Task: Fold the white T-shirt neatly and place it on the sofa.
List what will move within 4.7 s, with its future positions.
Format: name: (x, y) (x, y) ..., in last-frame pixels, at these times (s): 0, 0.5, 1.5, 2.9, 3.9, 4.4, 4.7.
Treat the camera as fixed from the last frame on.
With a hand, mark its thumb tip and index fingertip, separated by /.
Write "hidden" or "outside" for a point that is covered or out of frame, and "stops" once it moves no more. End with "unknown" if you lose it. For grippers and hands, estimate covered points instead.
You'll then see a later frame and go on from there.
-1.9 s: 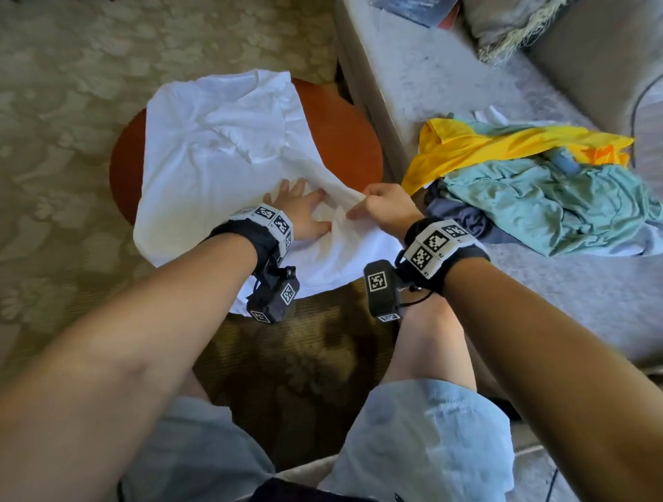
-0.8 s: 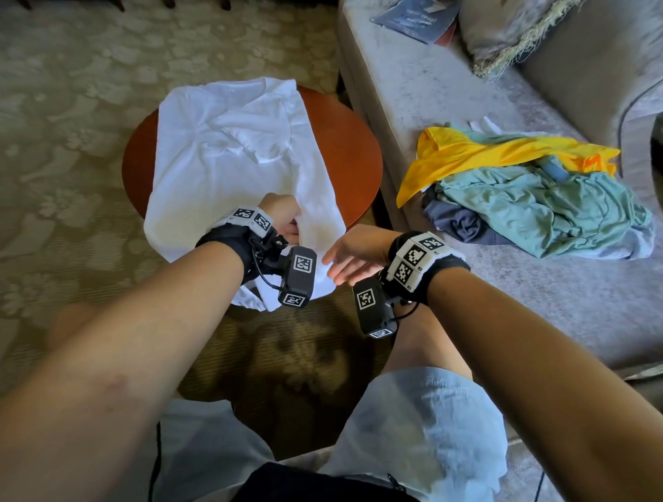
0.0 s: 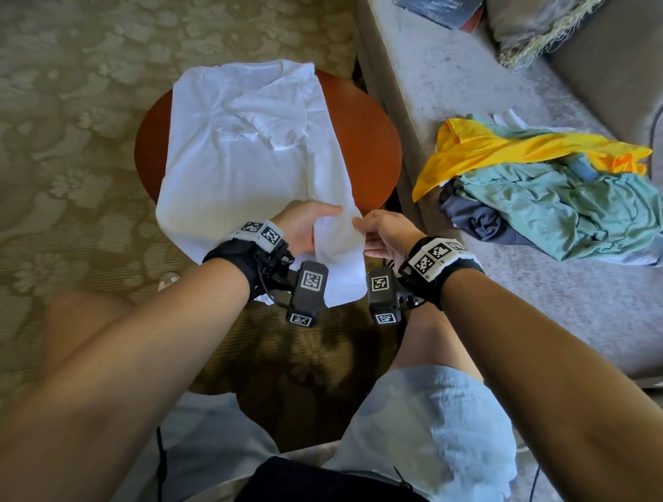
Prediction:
white T-shirt: (259, 176) (259, 187) (271, 178) (272, 177) (280, 176) (280, 184) (280, 183)
left hand: (343, 212)/(341, 218) (337, 236)/(330, 237) (269, 201)/(267, 219) (197, 76)/(192, 79) (178, 85)/(194, 76) (215, 128)/(195, 129) (199, 124)/(193, 124)
right hand: (354, 224)/(357, 228) (355, 287)/(352, 284) (363, 195)/(352, 195) (305, 72)/(306, 72) (350, 93)/(334, 82) (325, 125)/(339, 132) (332, 125)/(343, 127)

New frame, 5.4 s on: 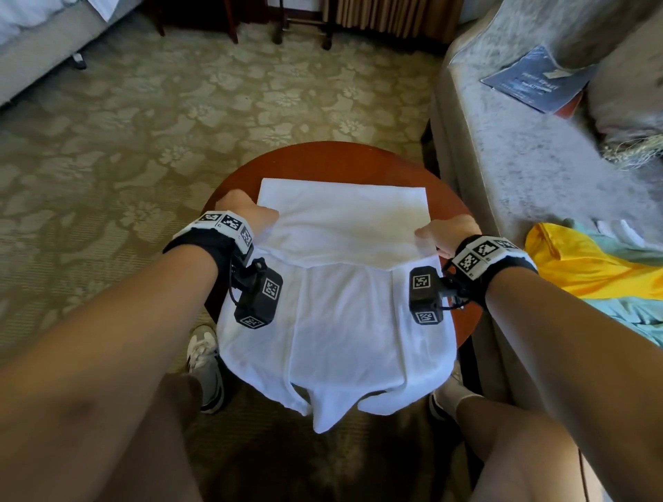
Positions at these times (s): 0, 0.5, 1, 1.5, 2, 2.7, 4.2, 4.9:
white T-shirt: (342, 288) (341, 284) (341, 261) (341, 267) (340, 278) (348, 276) (350, 242) (344, 237)
left hand: (271, 220)/(254, 217) (272, 186)/(261, 188) (281, 161)/(270, 160) (255, 258)/(238, 270) (250, 329)/(227, 324) (225, 323)/(254, 295) (266, 184)/(264, 192) (261, 175)/(264, 178)
right hand: (417, 232)/(429, 234) (404, 194)/(416, 198) (398, 166)/(408, 173) (440, 292)/(435, 294) (425, 353)/(445, 359) (483, 347)/(466, 314) (438, 197)/(434, 204) (432, 186)/(422, 185)

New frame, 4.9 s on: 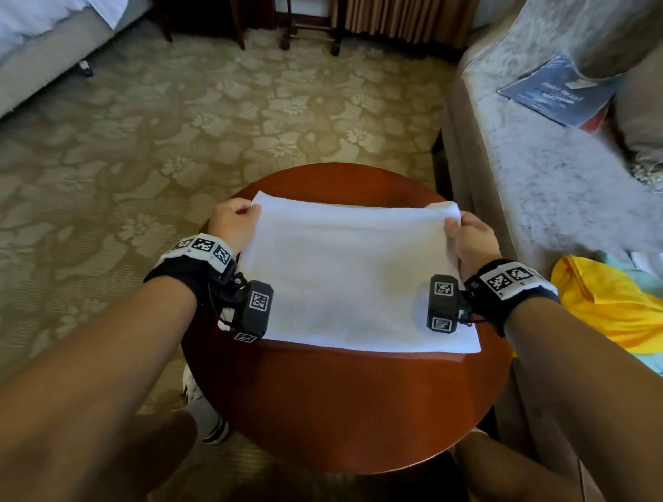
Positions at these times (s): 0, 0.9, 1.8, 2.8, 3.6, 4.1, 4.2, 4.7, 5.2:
white T-shirt: (349, 274) (344, 270) (359, 304) (370, 306) (370, 296) (358, 300) (359, 291) (363, 298) (362, 300)
left hand: (257, 204)/(261, 208) (266, 249)/(265, 253) (281, 280)/(277, 274) (289, 259)/(297, 249) (248, 190)/(233, 193) (274, 240)/(262, 247) (278, 234)/(270, 252) (291, 278)/(275, 287) (290, 305)/(276, 310)
right hand: (449, 219)/(437, 218) (391, 285)/(388, 247) (417, 301)/(432, 300) (451, 282)/(465, 227) (490, 236)/(484, 247) (425, 258)/(431, 271) (433, 253)/(438, 265) (428, 281)/(443, 293) (427, 299)/(445, 304)

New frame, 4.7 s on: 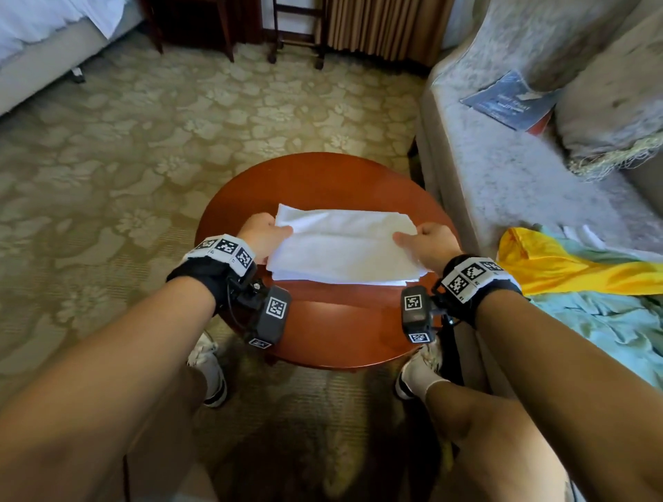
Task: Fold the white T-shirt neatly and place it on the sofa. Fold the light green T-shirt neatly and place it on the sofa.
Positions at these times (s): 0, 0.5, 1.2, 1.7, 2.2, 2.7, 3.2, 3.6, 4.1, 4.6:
white T-shirt: (345, 245) (344, 251) (345, 252) (371, 262) outside outside outside outside outside outside
left hand: (288, 231)/(277, 234) (287, 255)/(276, 260) (316, 234)/(294, 215) (340, 249)/(326, 248) outside outside outside outside outside outside
right hand: (395, 234)/(407, 243) (395, 249)/(410, 255) (375, 238)/(408, 221) (407, 259)/(422, 269) outside unknown

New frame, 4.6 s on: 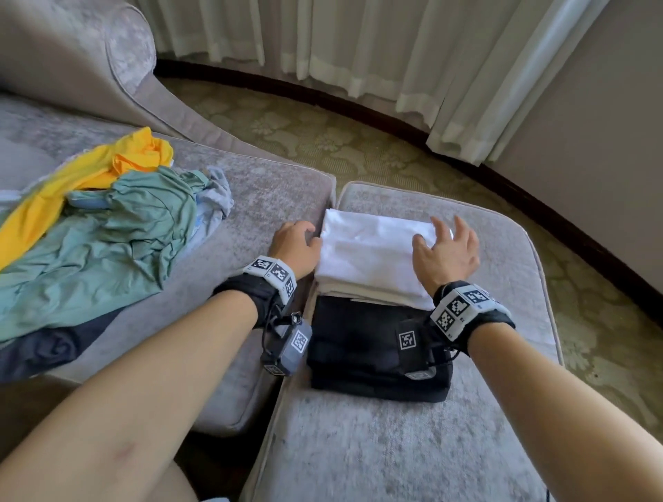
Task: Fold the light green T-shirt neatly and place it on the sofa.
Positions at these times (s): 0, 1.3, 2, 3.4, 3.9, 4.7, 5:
light green printed T-shirt: (98, 248) outside outside outside hidden outside hidden
left hand: (315, 235)/(313, 229) outside unknown
right hand: (420, 235)/(430, 218) outside unknown

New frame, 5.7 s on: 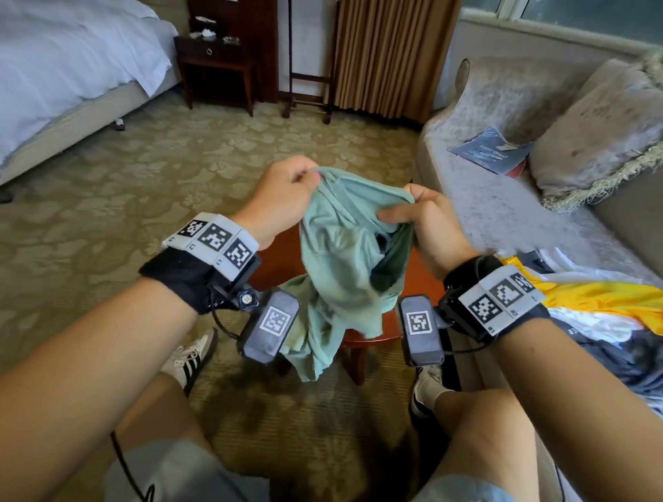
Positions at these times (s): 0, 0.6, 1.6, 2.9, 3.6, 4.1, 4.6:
light green printed T-shirt: (347, 259) (320, 252) (383, 332) (346, 282) (345, 268) (344, 266) (342, 282)
left hand: (315, 171)/(328, 182) (242, 44)/(256, 56) (221, 22)/(228, 50) (315, 217)/(298, 191) (314, 211)/(305, 182) (285, 198)/(283, 187) (249, 211)/(244, 229)
right hand: (378, 219)/(400, 210) (419, 226)/(421, 221) (598, 154)/(542, 155) (383, 225)/(405, 202) (381, 214)/(386, 187) (387, 203)/(386, 190) (305, 211)/(305, 204)

